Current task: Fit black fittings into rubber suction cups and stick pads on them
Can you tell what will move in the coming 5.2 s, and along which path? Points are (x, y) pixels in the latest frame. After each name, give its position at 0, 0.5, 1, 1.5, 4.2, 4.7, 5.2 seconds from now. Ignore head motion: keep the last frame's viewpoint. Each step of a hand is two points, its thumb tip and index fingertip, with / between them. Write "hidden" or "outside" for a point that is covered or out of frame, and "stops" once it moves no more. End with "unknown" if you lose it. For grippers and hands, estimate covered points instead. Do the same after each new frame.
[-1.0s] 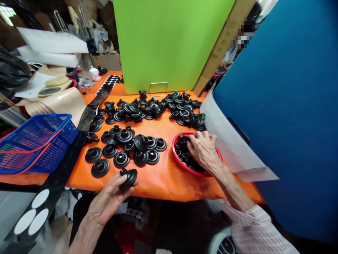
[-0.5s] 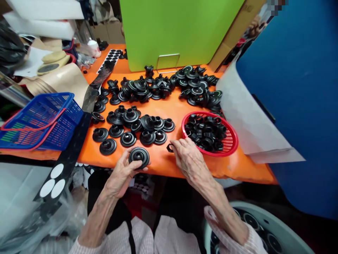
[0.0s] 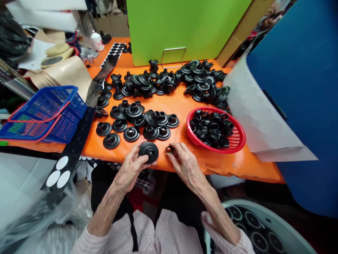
black rubber suction cup: (148, 152) (149, 152) (152, 152) (155, 154) (124, 124) stops
small black fitting: (170, 150) (171, 153) (164, 155) (158, 162) hidden hidden hidden
black rubber suction cup: hidden hidden hidden hidden (108, 97) (136, 144) (140, 156)
left hand: (151, 154)/(148, 142) (151, 154)/(148, 144) (157, 155)/(154, 145) (157, 157)/(155, 147) (106, 91)/(107, 94) (131, 137)/(134, 135) (137, 153)/(140, 149)
right hand: (169, 154)/(166, 149) (173, 153)/(170, 153) (163, 159)/(162, 151) (162, 159)/(163, 147) (160, 141)/(158, 136) (200, 109)/(199, 109) (166, 154)/(165, 144)

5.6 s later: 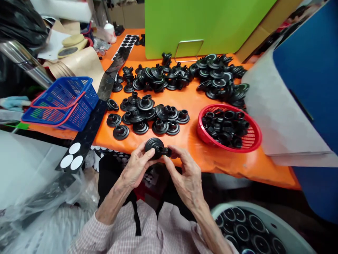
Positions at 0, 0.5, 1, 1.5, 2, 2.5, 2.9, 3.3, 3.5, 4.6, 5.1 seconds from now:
black rubber suction cup: (154, 148) (157, 149) (157, 148) (184, 119) (186, 119) stops
small black fitting: (167, 152) (163, 156) (158, 156) hidden hidden hidden hidden hidden hidden hidden hidden
black rubber suction cup: hidden hidden hidden hidden hidden hidden (141, 76) (146, 74) (148, 65) (151, 149) (154, 151)
small black fitting: hidden hidden hidden hidden hidden hidden hidden hidden hidden (179, 144) (166, 154)
left hand: (158, 149)/(158, 142) (163, 153)/(161, 142) (160, 154)/(159, 145) (141, 126)/(138, 120) (131, 121)/(119, 109) (150, 88)/(148, 85) (145, 79)/(144, 81) (144, 70)/(148, 71) (146, 57)/(151, 59) (152, 147)/(155, 144) (159, 151)/(161, 147)
right hand: (167, 156)/(167, 147) (164, 159)/(163, 147) (161, 153)/(162, 149) (181, 121)/(185, 110) unknown

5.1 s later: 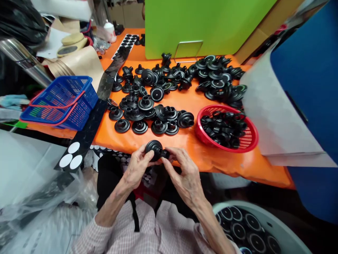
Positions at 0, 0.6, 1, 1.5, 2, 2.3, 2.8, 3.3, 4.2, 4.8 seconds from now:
black rubber suction cup: (153, 150) (156, 151) (157, 150) (153, 149) (152, 150) (147, 148) (152, 149) (152, 150) (154, 153) (148, 149)
small black fitting: (165, 154) (163, 157) (159, 159) (155, 158) (157, 155) (163, 156) (160, 155) (157, 156) (153, 160) (158, 155)
left hand: (158, 151)/(160, 147) (163, 157)/(162, 148) (160, 159)/(160, 150) (156, 158)/(154, 145) (150, 148)/(158, 146) (148, 149)/(153, 149) (151, 150)/(157, 145) (157, 157)/(156, 148) (151, 150)/(157, 147) (148, 148)/(153, 144)
right hand: (166, 158)/(164, 151) (166, 158)/(167, 145) (160, 158)/(160, 152) (156, 156)/(158, 147) (158, 159)/(161, 141) (163, 160)/(160, 148) (159, 160)/(158, 149) (162, 159)/(164, 145) (157, 159)/(162, 145) (158, 159)/(158, 150)

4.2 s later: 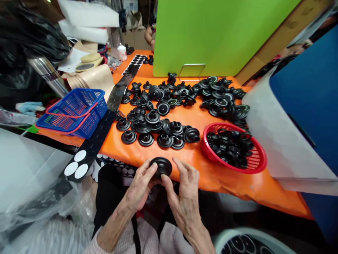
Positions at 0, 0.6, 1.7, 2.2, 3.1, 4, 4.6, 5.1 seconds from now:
black rubber suction cup: (161, 167) (155, 162) (157, 168) (161, 161) (151, 158) stops
small black fitting: (160, 175) (165, 169) (159, 176) (161, 170) (155, 164) stops
left hand: (158, 164)/(163, 161) (155, 162)/(160, 157) (160, 174)/(159, 161) (159, 169)/(157, 158) (152, 156)/(155, 153) (152, 157)/(154, 153) (156, 165)/(154, 158) (153, 157)/(157, 151)
right hand: (164, 174)/(169, 159) (165, 174)/(165, 165) (164, 172)/(162, 163) (162, 169)/(166, 156) (155, 168)/(154, 154) (159, 168)/(165, 155) (159, 165)/(157, 159) (154, 167)/(153, 154)

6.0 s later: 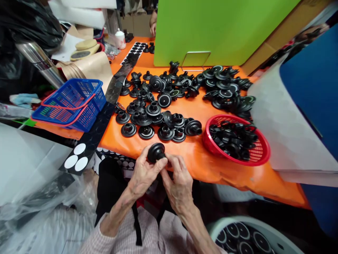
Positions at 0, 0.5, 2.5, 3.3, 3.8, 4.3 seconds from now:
black rubber suction cup: (156, 152) (161, 151) (176, 113) (175, 117) stops
long black strip of adhesive pads: (105, 116) (105, 116) (105, 116) (105, 116) (103, 112) (113, 119)
left hand: (163, 157)/(161, 146) (161, 159)/(160, 149) (137, 113)/(121, 106) unknown
right hand: (163, 164)/(160, 155) (163, 159)/(162, 154) (174, 102)/(175, 107) (119, 106)/(113, 100) (157, 88)/(155, 89) (117, 156)/(119, 156)

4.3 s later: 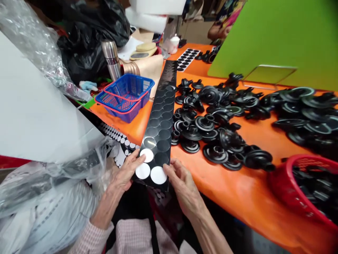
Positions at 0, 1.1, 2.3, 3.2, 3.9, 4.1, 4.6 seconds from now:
long black strip of adhesive pads: (161, 120) (152, 120) (154, 118) stops
round black adhesive pad: hidden (166, 168) (203, 188) (195, 182) (192, 181) (189, 179) (173, 172)
black rubber suction cup: (173, 138) (173, 138) (184, 162) (191, 179) (188, 179) (185, 177) (171, 171)
left hand: (145, 153)/(145, 149) (128, 162)/(123, 157) (182, 158)/(184, 158) (194, 188)/(194, 170) (193, 182)/(191, 169) (192, 181)/(187, 169) (173, 165)/(175, 158)
right hand: (165, 162)/(162, 161) (171, 171)/(163, 169) (217, 191)/(219, 181) (210, 186)/(201, 188) (204, 185)/(200, 188) (201, 184)/(197, 188) (178, 169)/(176, 171)

